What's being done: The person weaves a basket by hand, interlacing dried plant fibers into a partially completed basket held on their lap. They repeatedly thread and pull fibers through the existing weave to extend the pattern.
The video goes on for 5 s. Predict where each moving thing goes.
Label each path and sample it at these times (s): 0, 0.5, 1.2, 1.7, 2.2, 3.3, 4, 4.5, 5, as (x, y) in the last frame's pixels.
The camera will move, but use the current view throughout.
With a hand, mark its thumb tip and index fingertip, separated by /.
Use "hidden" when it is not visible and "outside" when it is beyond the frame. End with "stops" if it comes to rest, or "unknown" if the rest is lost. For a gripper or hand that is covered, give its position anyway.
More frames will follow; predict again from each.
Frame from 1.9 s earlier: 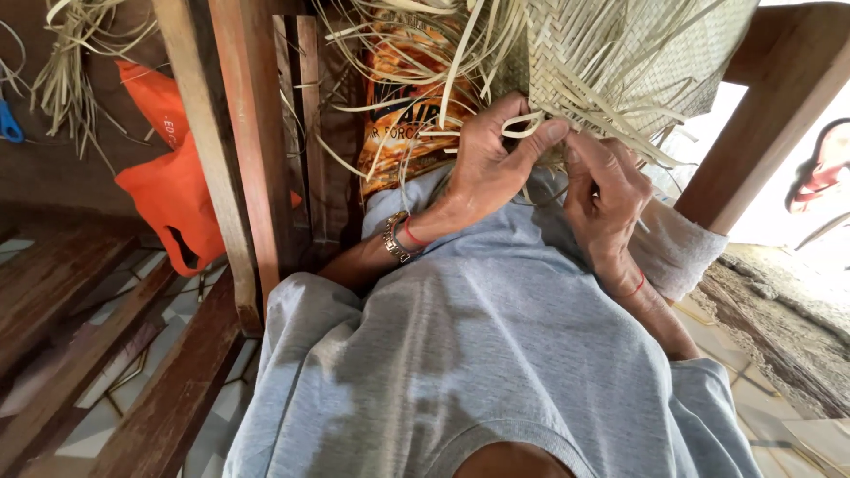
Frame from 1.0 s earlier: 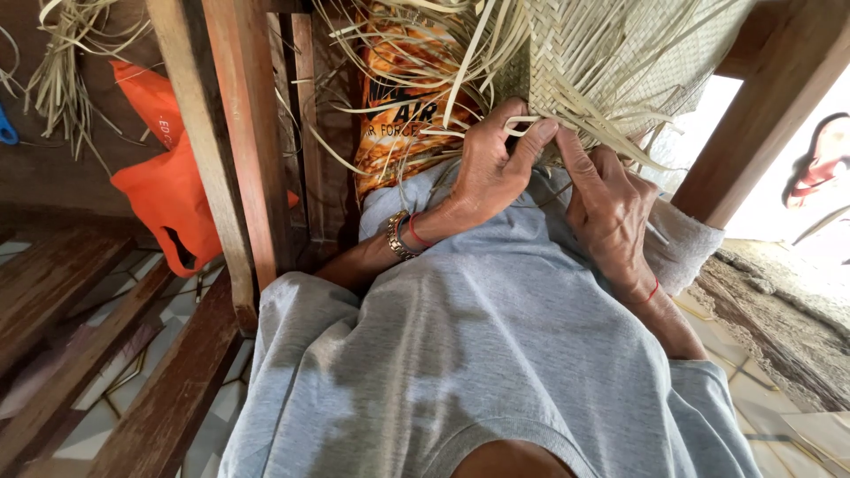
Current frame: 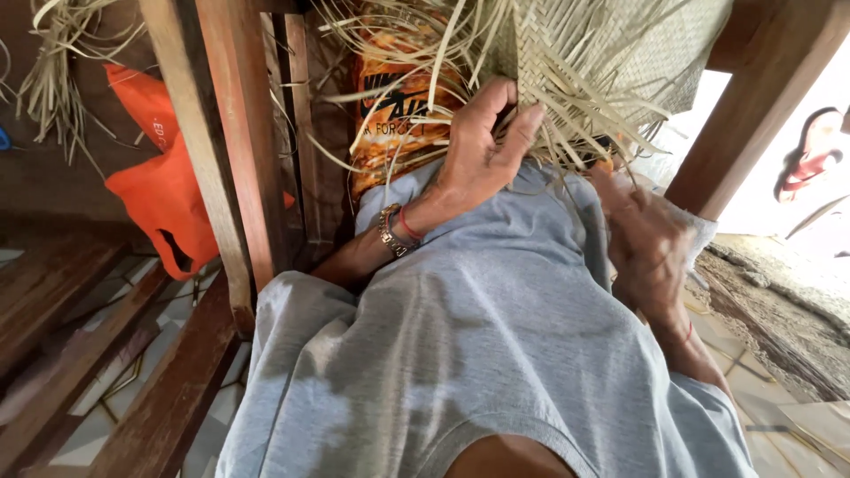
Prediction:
thin metal weaving tool: (622, 201) (634, 194) (603, 167) (600, 167) hidden hidden hidden hidden hidden
left hand: (537, 109)/(518, 124) (540, 96)/(512, 121) (520, 88)/(498, 125) (522, 95)/(498, 130) (523, 95)/(497, 128) (522, 102)/(509, 133) (533, 103)/(525, 109) (516, 93)/(515, 98) (503, 95)/(512, 106)
right hand: (614, 200)/(607, 178) (620, 178)/(608, 162) (595, 139)/(566, 117) (590, 141)/(559, 115) (581, 140)/(552, 116) (568, 127)/(565, 125) (560, 123)/(561, 121) stops

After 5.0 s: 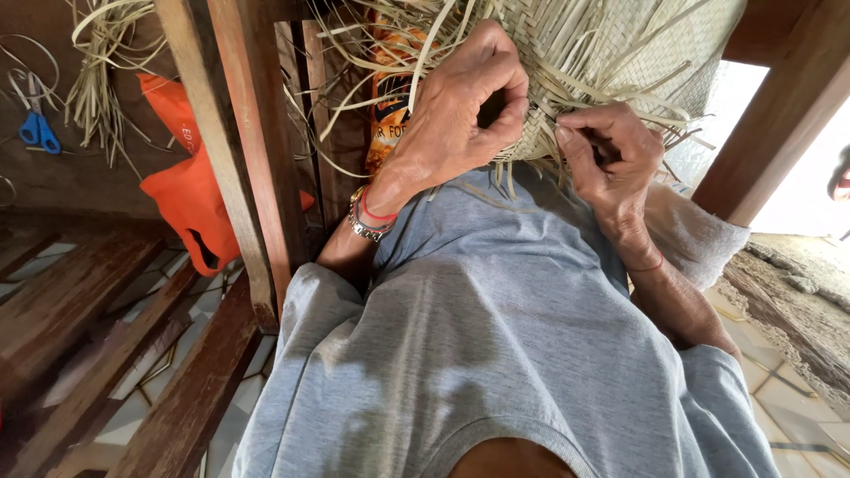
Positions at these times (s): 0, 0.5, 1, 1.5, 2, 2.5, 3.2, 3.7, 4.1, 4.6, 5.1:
partly woven straw basket: (598, 64) (598, 65) (594, 64) (594, 67) (593, 67) (595, 68) (592, 69) (600, 54) (595, 51) (584, 63) (576, 70)
left hand: (503, 101)/(510, 113) (508, 100)/(507, 116) (503, 97)/(502, 112) (508, 108)/(504, 112) (504, 104)/(504, 116) (545, 104)/(507, 108) (527, 107)/(520, 113) (532, 119)/(516, 86) (544, 113)/(520, 129) (533, 112)/(508, 137) (535, 130)/(516, 148)
right hand: (563, 123)/(566, 120) (561, 127)/(563, 123) (559, 128)/(559, 125) (563, 130)/(558, 127) (560, 133)/(557, 125) (563, 130)/(556, 126) (569, 129)/(566, 125) (573, 126)/(571, 115) (569, 140)/(560, 119) (579, 159)/(554, 131) (588, 147)/(574, 129)

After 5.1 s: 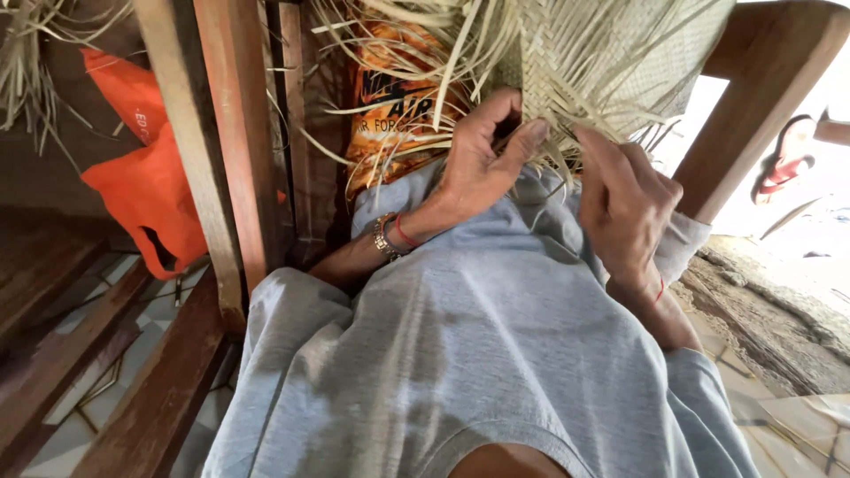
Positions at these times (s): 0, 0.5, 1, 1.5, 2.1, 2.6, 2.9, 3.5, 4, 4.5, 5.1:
thin metal weaving tool: hidden (605, 174) (641, 192) (622, 171) (619, 174) (620, 178) (611, 169) (586, 172) (589, 169) (607, 174) (614, 180)
left hand: (546, 125)/(525, 142) (544, 118)/(513, 133) (524, 90)/(510, 125) (532, 92)/(511, 127) (527, 89)/(504, 126) (532, 89)/(508, 124) (541, 99)/(521, 126) (535, 98)/(513, 128) (535, 94)/(506, 130) stops
right hand: (591, 144)/(581, 126) (564, 154)/(570, 163) (618, 169)/(611, 163) (601, 144)/(579, 132) (595, 144)/(577, 134) (570, 143)/(580, 124) (557, 131)/(568, 142) (550, 139)/(547, 152) (557, 146)/(549, 147) (576, 141)/(567, 145) (594, 148)/(575, 150)

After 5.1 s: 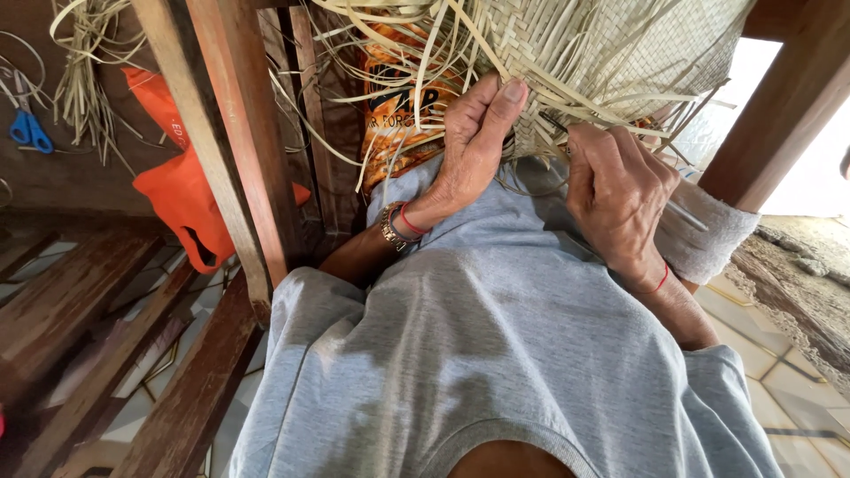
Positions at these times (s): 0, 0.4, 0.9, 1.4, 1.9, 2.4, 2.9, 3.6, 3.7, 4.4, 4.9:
partly woven straw basket: (592, 60) (592, 60) (591, 59) (590, 59) (590, 62) (589, 64) (592, 67) (586, 60) (586, 58) (607, 48) (613, 50)
thin metal weaving tool: (622, 173) (616, 170) (618, 170) (620, 169) (615, 169) (616, 170) (615, 172) (605, 161) (605, 159) (618, 164) (627, 149)
left hand: (518, 88)/(492, 125) (519, 89)/(492, 126) (522, 92)/(503, 128) (519, 91)/(495, 128) (519, 96)/(492, 131) (518, 94)/(500, 130) (520, 99)/(498, 133) (507, 106)/(514, 118) (502, 111)/(503, 88) (511, 79)/(535, 54) (540, 129)/(532, 127)
right hand: (599, 138)/(576, 142) (608, 164)/(570, 144) (600, 148)/(565, 137) (592, 132)/(572, 124) (586, 130)/(565, 125) (586, 134)/(567, 127) (594, 140)/(565, 132) (559, 124)/(564, 125) (560, 122)/(565, 124) (566, 121)/(571, 120) (569, 127)/(570, 125)

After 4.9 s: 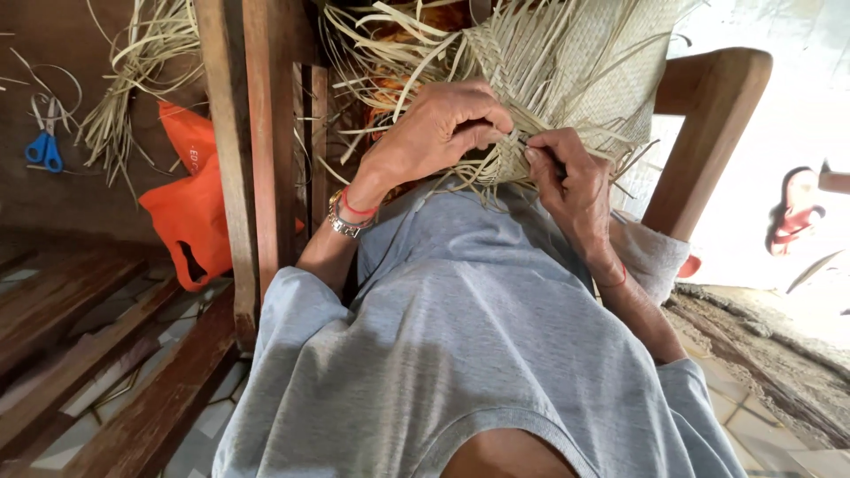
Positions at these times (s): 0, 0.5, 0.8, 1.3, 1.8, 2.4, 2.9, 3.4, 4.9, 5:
partly woven straw basket: (558, 86) (557, 87) (552, 89) (551, 87) (547, 88) (551, 88) (555, 85) (557, 88) (534, 74) (540, 77)
left hand: (510, 133)/(504, 135) (482, 150)/(496, 134) (491, 131)/(497, 142) (498, 127)/(495, 132) (504, 131)/(496, 129) (504, 127)/(497, 133) (529, 117)/(502, 120) (513, 153)/(483, 139) (487, 105)/(473, 132) (495, 113)/(481, 140)
right hand: (531, 148)/(532, 146) (528, 149)/(531, 147) (527, 150)/(530, 146) (529, 145)/(530, 145) (526, 145)/(528, 143) (529, 142)/(529, 144) (539, 147)/(525, 129) (554, 161)/(532, 131) (727, 220)/(703, 242) (770, 208)/(780, 169)

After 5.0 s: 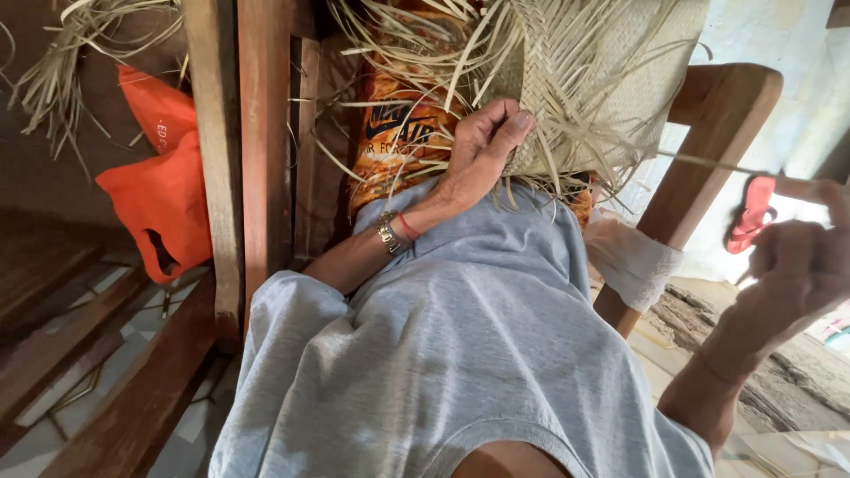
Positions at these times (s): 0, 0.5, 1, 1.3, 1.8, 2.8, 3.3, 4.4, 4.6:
partly woven straw basket: (582, 82) (582, 85) (509, 88) (506, 94) (511, 93) (533, 111) (546, 108) stops
thin metal weaving tool: hidden (685, 143) (674, 39) (649, 17) (630, 15) (658, 48) (613, 115) (607, 103) (612, 107)
left hand: (528, 117)/(509, 143) (536, 121)/(518, 143) (486, 76)/(466, 107) (480, 72)/(463, 104) (481, 69)/(461, 101) (503, 83)/(481, 115) (519, 91)/(487, 120) (526, 96)/(488, 124) (519, 90)/(490, 121)
right hand: (783, 230)/(798, 193) (632, 115)/(610, 114) (614, 40)/(545, 60) (572, 20)/(530, 38) (589, 29)/(520, 43) (593, 58)/(540, 77) (531, 117)/(548, 122) (548, 105)/(565, 121) (553, 101)/(565, 116)

